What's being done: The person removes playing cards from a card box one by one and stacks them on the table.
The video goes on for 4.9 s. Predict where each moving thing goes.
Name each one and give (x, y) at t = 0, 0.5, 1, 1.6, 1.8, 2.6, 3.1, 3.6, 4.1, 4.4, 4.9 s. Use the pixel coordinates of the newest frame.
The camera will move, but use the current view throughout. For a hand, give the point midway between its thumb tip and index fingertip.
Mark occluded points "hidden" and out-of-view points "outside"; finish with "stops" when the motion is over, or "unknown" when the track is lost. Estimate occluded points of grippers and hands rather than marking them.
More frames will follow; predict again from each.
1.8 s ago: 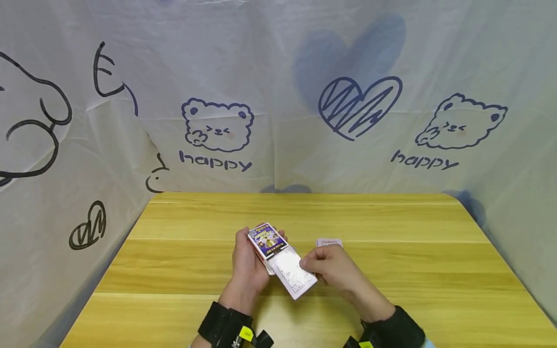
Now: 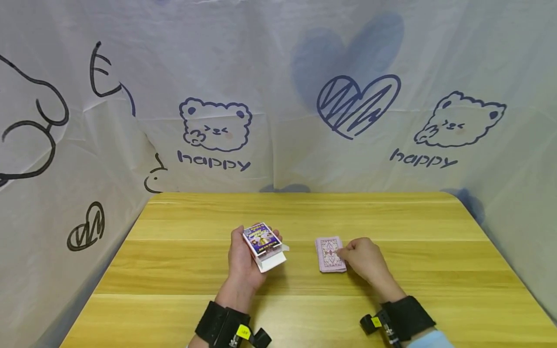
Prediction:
purple playing card box: (262, 240) (263, 240) (268, 242) (276, 245) (278, 246) (276, 245) (275, 245) (261, 241) (252, 241) stops
pink-backed playing card: hidden hidden hidden hidden hidden (290, 273) (291, 276) (307, 260) (340, 245) (333, 250) (332, 252)
left hand: (251, 222) (251, 223) (256, 224) (264, 226) (267, 226) (265, 226) (264, 225) (247, 223) stops
right hand: (336, 251) (337, 253) (315, 245) (293, 259) (294, 259) (293, 260) (295, 265) (313, 253) (342, 241) (337, 245) (336, 248)

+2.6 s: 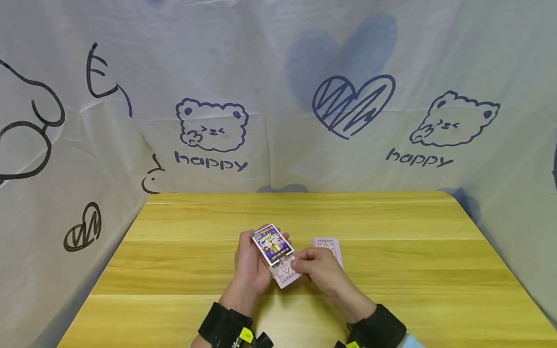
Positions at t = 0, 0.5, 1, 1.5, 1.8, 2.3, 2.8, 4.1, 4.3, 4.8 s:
purple playing card box: (272, 245) (272, 245) (258, 241) (249, 241) (250, 240) (252, 241) (252, 242) (262, 243) (263, 243) (269, 243)
pink-backed playing card: (285, 272) (287, 274) (303, 258) (336, 242) (329, 248) (328, 249) (328, 251) (324, 247) stops
left hand: (262, 225) (261, 225) (244, 223) (240, 221) (241, 221) (243, 221) (244, 221) (248, 224) (249, 223) (254, 223)
right hand: (290, 260) (291, 264) (309, 253) (339, 240) (334, 244) (333, 247) (333, 249) (290, 250) (280, 257) (281, 257)

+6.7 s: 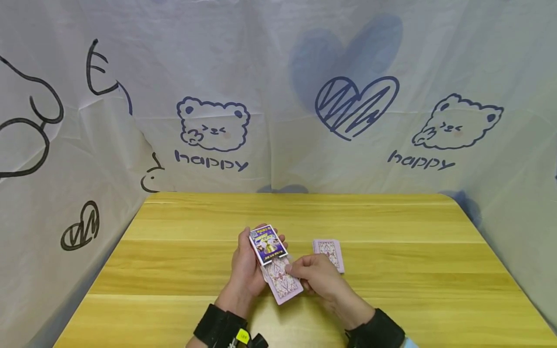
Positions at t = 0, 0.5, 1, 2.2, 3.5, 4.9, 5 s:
purple playing card box: (268, 246) (251, 239) (251, 238) (255, 240) (267, 246) stops
pink-backed playing card: (283, 280) (308, 261) (336, 243) (328, 254) stops
left hand: (255, 222) (238, 221) (237, 220) (244, 220) (253, 225) (258, 225) (258, 225)
right hand: (285, 267) (312, 251) (339, 238) (334, 250) (295, 254) (287, 260) (287, 262)

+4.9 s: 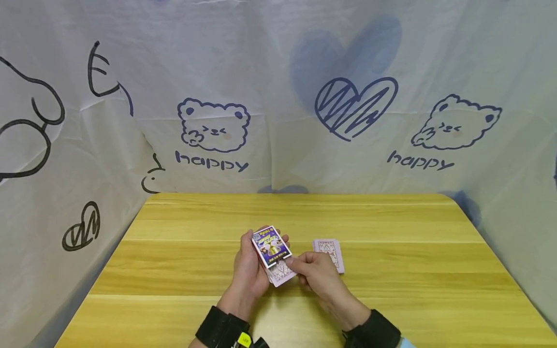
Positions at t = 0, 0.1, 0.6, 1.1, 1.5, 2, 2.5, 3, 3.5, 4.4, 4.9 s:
purple playing card box: (272, 246) (271, 246) (267, 245) (258, 241) (250, 239) (250, 239) (252, 241) (254, 242) (254, 242) (254, 241) (260, 245)
pink-backed playing card: (281, 273) (282, 274) (282, 277) (283, 281) (298, 271) (335, 245) (329, 252) stops
left hand: (258, 225) (258, 225) (254, 225) (244, 223) (237, 223) (237, 222) (240, 223) (242, 223) (242, 222) (242, 223) (248, 226)
right hand: (287, 260) (287, 261) (287, 270) (291, 274) (307, 266) (338, 245) (334, 250) (334, 253) (335, 256) (334, 252) (297, 258)

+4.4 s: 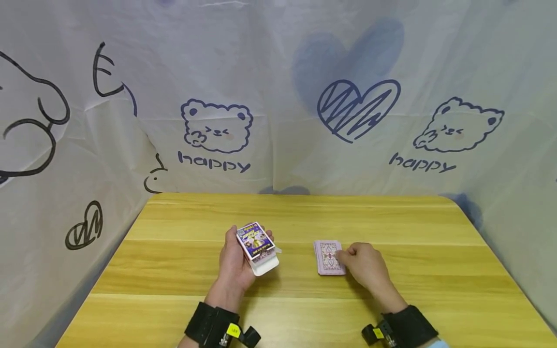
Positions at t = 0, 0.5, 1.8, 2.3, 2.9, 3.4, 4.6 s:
purple playing card box: (256, 242) (262, 245) (271, 248) (263, 244) (266, 246) (251, 240) (250, 240)
pink-backed playing card: hidden hidden (281, 270) (277, 273) (281, 277) (283, 284) (331, 251)
left hand: (244, 223) (250, 226) (258, 227) (251, 224) (254, 225) (239, 222) (238, 222)
right hand: (335, 254) (299, 259) (287, 263) (285, 269) (285, 268) (289, 276) (335, 250)

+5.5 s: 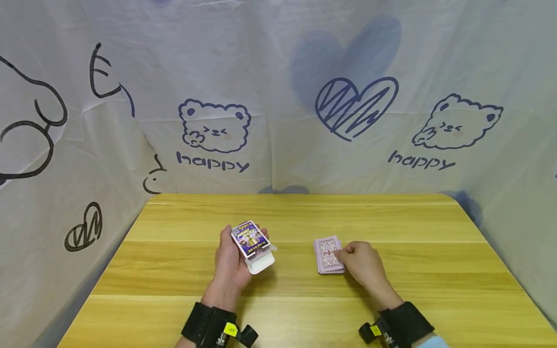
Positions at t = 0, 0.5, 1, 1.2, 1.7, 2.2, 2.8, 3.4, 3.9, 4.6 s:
purple playing card box: (250, 240) (251, 240) (252, 241) (252, 241) (261, 245) (265, 246) (274, 249) (270, 246) (266, 244) (259, 242)
pink-backed playing card: hidden hidden hidden hidden hidden hidden hidden (278, 271) (278, 275) (285, 283)
left hand: (238, 222) (239, 222) (240, 222) (240, 221) (249, 225) (253, 226) (259, 227) (256, 225) (254, 224) (247, 223)
right hand: (334, 251) (335, 253) (335, 254) (336, 253) (314, 248) (286, 262) (287, 263) (284, 263) (284, 267) (288, 271)

